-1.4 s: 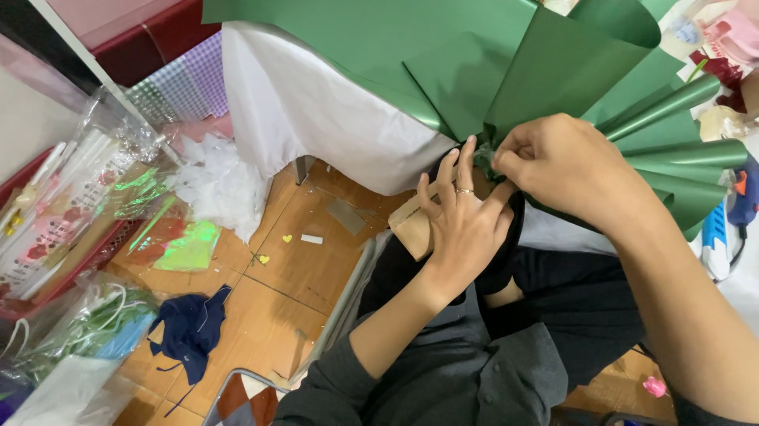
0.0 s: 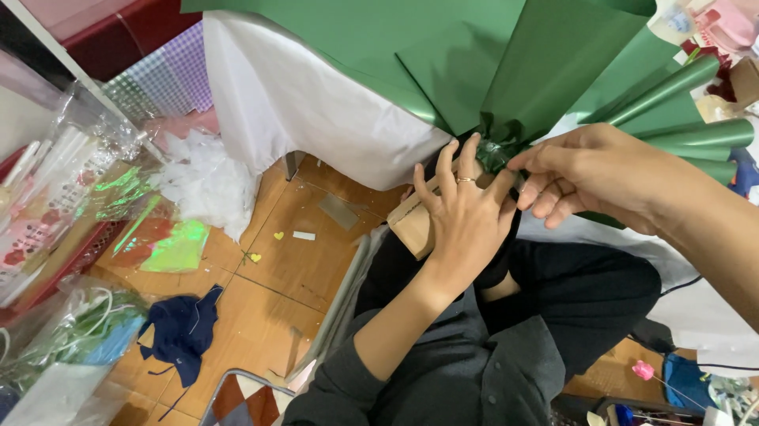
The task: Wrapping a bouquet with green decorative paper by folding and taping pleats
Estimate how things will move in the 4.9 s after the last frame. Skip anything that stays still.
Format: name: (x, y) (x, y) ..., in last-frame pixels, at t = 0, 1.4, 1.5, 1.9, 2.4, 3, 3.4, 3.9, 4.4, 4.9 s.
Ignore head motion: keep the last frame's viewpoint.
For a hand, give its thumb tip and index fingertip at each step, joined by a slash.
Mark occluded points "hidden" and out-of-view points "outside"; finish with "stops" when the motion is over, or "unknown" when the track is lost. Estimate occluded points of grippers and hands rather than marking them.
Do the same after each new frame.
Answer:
green paper bouquet with cardboard base: (548, 104) (567, 123) (569, 126) (574, 127) (589, 139) (601, 149) (601, 157) (602, 155) (605, 160) (610, 165)
strip of clear tape: (510, 163) (548, 182) (550, 184) (554, 186) (555, 201) (555, 205) (559, 206) (552, 211) (548, 220) (549, 223)
left hand: (513, 190)/(513, 177) (495, 186)/(519, 181) (495, 188)/(521, 181) (509, 178)/(519, 179) (517, 181)/(518, 193) (527, 176)/(527, 188) (519, 196)/(529, 191) (516, 188)/(530, 198) (532, 189)/(529, 191) (538, 186)/(540, 182)
right hand: (528, 159)/(507, 175) (580, 200)/(555, 198) (582, 202)/(553, 201) (588, 205)/(556, 200) (592, 225)/(549, 201) (582, 227)/(553, 200) (586, 224)/(557, 198) (567, 242)/(552, 205) (548, 268)/(540, 247) (552, 268)/(540, 248)

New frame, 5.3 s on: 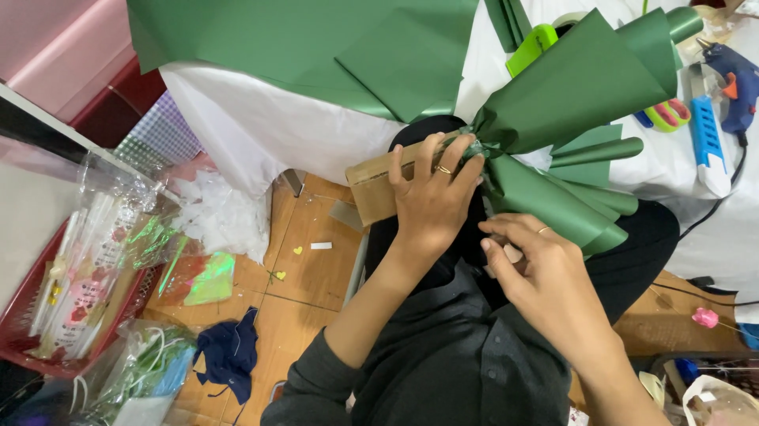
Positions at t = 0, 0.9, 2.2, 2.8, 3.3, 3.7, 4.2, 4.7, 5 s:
green paper bouquet with cardboard base: (536, 128) (536, 136) (532, 118) (510, 89) (498, 62) (503, 95) (509, 89) (512, 92) (505, 90)
strip of clear tape: (486, 206) hidden hidden (473, 140) (468, 127) hidden hidden hidden hidden
left hand: (474, 161)/(477, 163) (475, 166)/(475, 161) (454, 167)/(472, 137) (462, 158)/(455, 111) (445, 143)/(448, 97) (454, 167)/(446, 128) (449, 164)/(451, 141) (444, 166)/(458, 144) (448, 179)/(455, 155)
right hand: (489, 245)/(477, 233) (477, 234)/(465, 225) (475, 188)/(479, 181) (479, 150)/(483, 150) (472, 130)/(476, 143) (534, 216)/(541, 217) (561, 167)/(572, 171) (619, 113)/(610, 137) (602, 138)/(599, 155)

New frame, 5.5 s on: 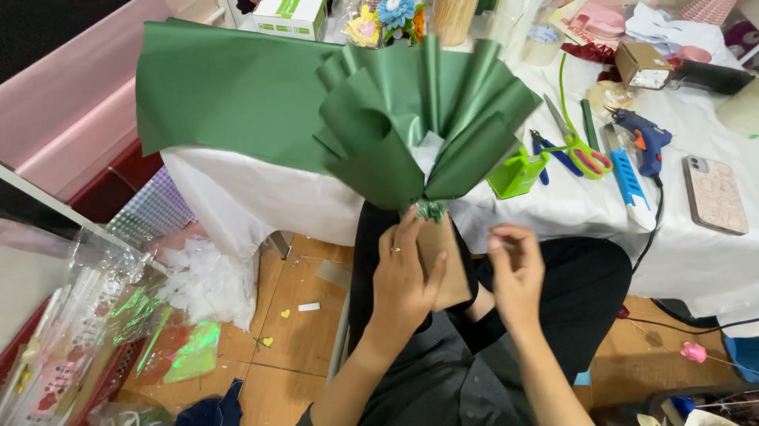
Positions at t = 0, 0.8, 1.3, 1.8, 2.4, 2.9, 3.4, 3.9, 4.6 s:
green paper bouquet with cardboard base: (427, 166) (601, 93) (576, 111) (588, 119) stops
small green wrapping paper sheet: (363, 136) (363, 136) (363, 136) (378, 136) (373, 137) (409, 124) (587, 207) (552, 288) (562, 289)
left hand: (444, 248)/(422, 215) (384, 232)/(380, 209) (391, 162)/(384, 153) (355, 144)/(311, 116) (327, 137)/(297, 111) (413, 99)/(388, 48) (595, 224)/(564, 149) (531, 286)/(531, 269) (547, 296)/(539, 268)
right hand: (491, 241)/(496, 230) (567, 205)/(583, 190) (591, 170)/(597, 168) (634, 194)/(641, 178) (659, 246)/(666, 228) (586, 261)/(592, 241) (560, 246)/(565, 238) (586, 286)/(578, 263) (552, 307)/(556, 277)

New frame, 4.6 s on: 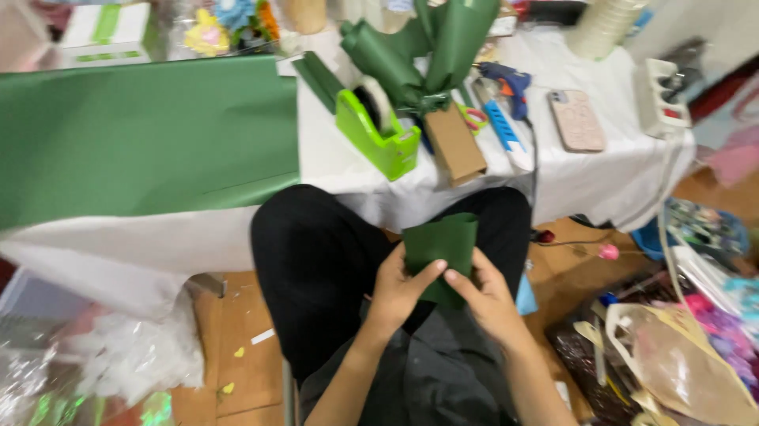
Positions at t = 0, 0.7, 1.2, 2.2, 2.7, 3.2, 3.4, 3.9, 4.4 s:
small green wrapping paper sheet: (441, 257) (420, 249) (426, 243) (464, 227) (458, 218) (462, 216) (456, 213) stops
left hand: (441, 263)/(431, 238) (416, 254)/(411, 247) (431, 247)/(423, 235) (445, 279)/(439, 266) (439, 273)/(436, 273) (444, 274)/(439, 278) (447, 277)/(448, 277) (448, 270)/(439, 265) (448, 275)/(441, 273)
right hand: (447, 272)/(445, 243) (434, 286)/(429, 271) (438, 295)/(431, 247) (450, 280)/(450, 274) (446, 279)/(447, 260) stops

